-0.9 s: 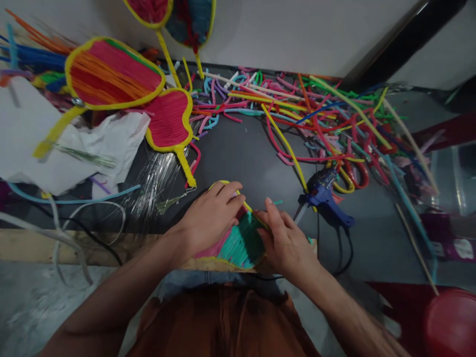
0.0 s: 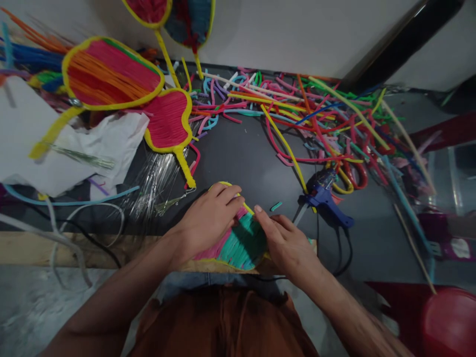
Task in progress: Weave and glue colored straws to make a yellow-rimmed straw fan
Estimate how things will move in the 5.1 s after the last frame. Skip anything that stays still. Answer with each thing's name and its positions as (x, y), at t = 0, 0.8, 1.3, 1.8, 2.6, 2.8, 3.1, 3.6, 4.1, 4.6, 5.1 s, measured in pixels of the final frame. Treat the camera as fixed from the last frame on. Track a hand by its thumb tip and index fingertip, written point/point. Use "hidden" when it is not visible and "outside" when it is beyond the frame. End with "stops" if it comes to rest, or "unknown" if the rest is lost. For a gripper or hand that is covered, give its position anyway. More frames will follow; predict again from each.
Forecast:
left hand: (234, 215)/(242, 203) (235, 216)/(241, 205) (234, 220)/(240, 205) (235, 220)/(242, 210) (233, 218)/(240, 212) (232, 219)/(240, 213) (232, 218)/(239, 213) (233, 218)/(241, 213) (233, 217)/(239, 214) (234, 213)/(240, 202) (232, 218)/(237, 216)
right hand: (273, 233)/(258, 208) (259, 217)/(255, 186) (263, 217)/(257, 183) (266, 223)/(265, 191) (265, 218)/(257, 183) (263, 219)/(257, 185) (265, 220)/(255, 186) (261, 226)/(253, 212) (268, 228)/(250, 215) (253, 203)/(234, 187) (253, 204)/(236, 194)

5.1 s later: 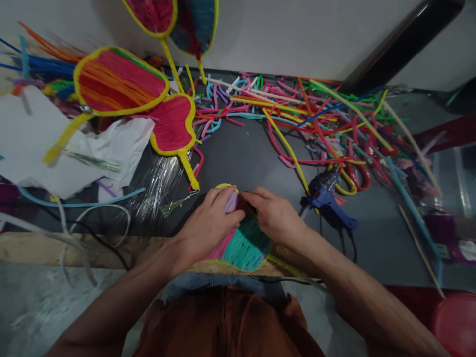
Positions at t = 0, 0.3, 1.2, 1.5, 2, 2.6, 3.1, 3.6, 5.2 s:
left hand: (236, 219)/(240, 218) (235, 219)/(244, 215) (234, 216)/(244, 196) (234, 216)/(241, 199) (237, 219)/(243, 207) (237, 236)/(245, 219) (238, 235)/(246, 218) (238, 234)/(248, 219) (243, 233)/(255, 219)
right hand: (257, 206)/(239, 196) (265, 224)/(254, 212) (268, 229)/(252, 212) (269, 229)/(250, 209) (263, 233)/(245, 212) (256, 215)/(247, 202) (264, 218)/(245, 206) (262, 217)/(249, 210) (328, 205)/(329, 183)

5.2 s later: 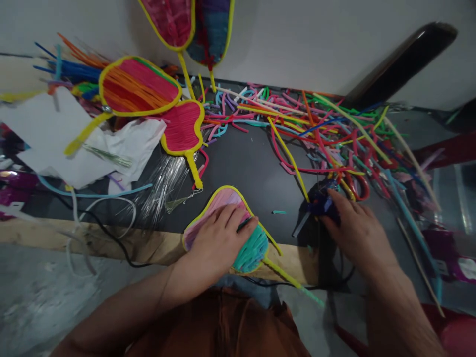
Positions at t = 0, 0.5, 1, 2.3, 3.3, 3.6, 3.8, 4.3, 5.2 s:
blue hot glue gun: (324, 202) (320, 213) (279, 215) (317, 192) (300, 186) stops
right hand: (326, 212)/(327, 191) (310, 226)/(318, 198) (273, 225)/(280, 202) (311, 207)/(322, 176) (256, 208)/(252, 181) (255, 209)/(249, 180) (254, 210)/(248, 180) (263, 208)/(259, 181) (260, 200)/(257, 203)

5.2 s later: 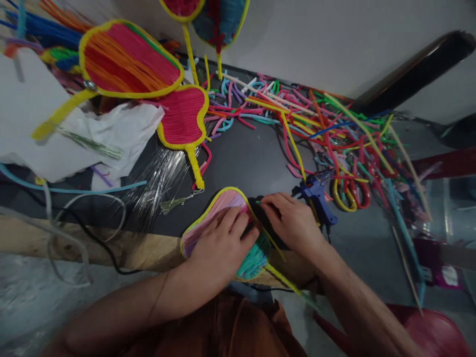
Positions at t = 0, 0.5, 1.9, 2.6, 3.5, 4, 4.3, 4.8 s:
short teal straw scrap: (282, 218) (282, 218) (282, 218) (269, 201) hidden hidden hidden hidden
right hand: (266, 204)/(262, 206) (255, 202)/(249, 204) (284, 190)/(270, 179) (280, 195)/(274, 189) (259, 199)/(253, 199) (252, 203)/(247, 207) stops

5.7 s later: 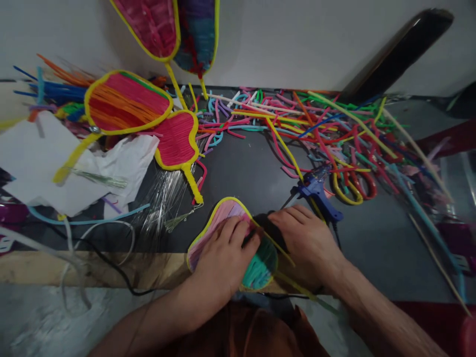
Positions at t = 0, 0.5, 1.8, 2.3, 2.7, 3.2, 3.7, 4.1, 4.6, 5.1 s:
pink and teal fan with yellow rim: (232, 244) (234, 243) (235, 244) (235, 244) (240, 246) (240, 245) (238, 244) (233, 246) (254, 261) (259, 269)
left hand: (243, 246)/(258, 232) (237, 242)/(261, 229) (246, 245)/(254, 224) (249, 246)/(256, 225) (242, 237)/(246, 220) (250, 234)/(262, 224) (251, 233)/(260, 224) (230, 213)/(225, 187) (275, 228)/(268, 211) (291, 224)/(285, 211)
right hand: (277, 228)/(267, 224) (352, 232)/(338, 227) (259, 234)/(251, 217) (266, 234)/(257, 214) (294, 240)/(295, 240) (292, 247)/(282, 240) (273, 254)/(267, 238) (274, 254)/(270, 234) (305, 242)/(279, 235) (300, 258)/(284, 248)

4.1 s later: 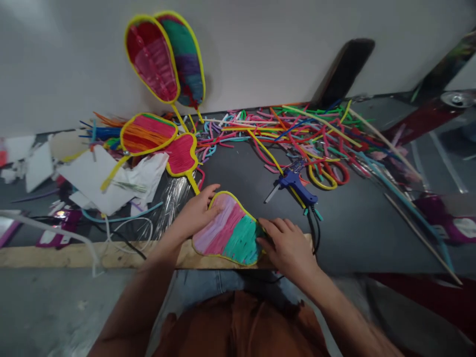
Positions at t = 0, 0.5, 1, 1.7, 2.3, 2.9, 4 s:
pink and teal fan with yellow rim: (226, 230) (234, 229) (238, 234) (222, 230) stops
left hand: (221, 202)/(218, 185) (242, 200)/(244, 193) (252, 195)/(254, 191) (215, 198)/(215, 192) (232, 235)/(239, 218) (233, 232)/(239, 219) (233, 229)/(233, 215)
right hand: (262, 236)/(258, 221) (269, 211)/(255, 212) (266, 222)/(258, 220) (267, 230)/(260, 214) (263, 223)/(253, 218) (245, 221)/(241, 214) (238, 218)/(236, 205)

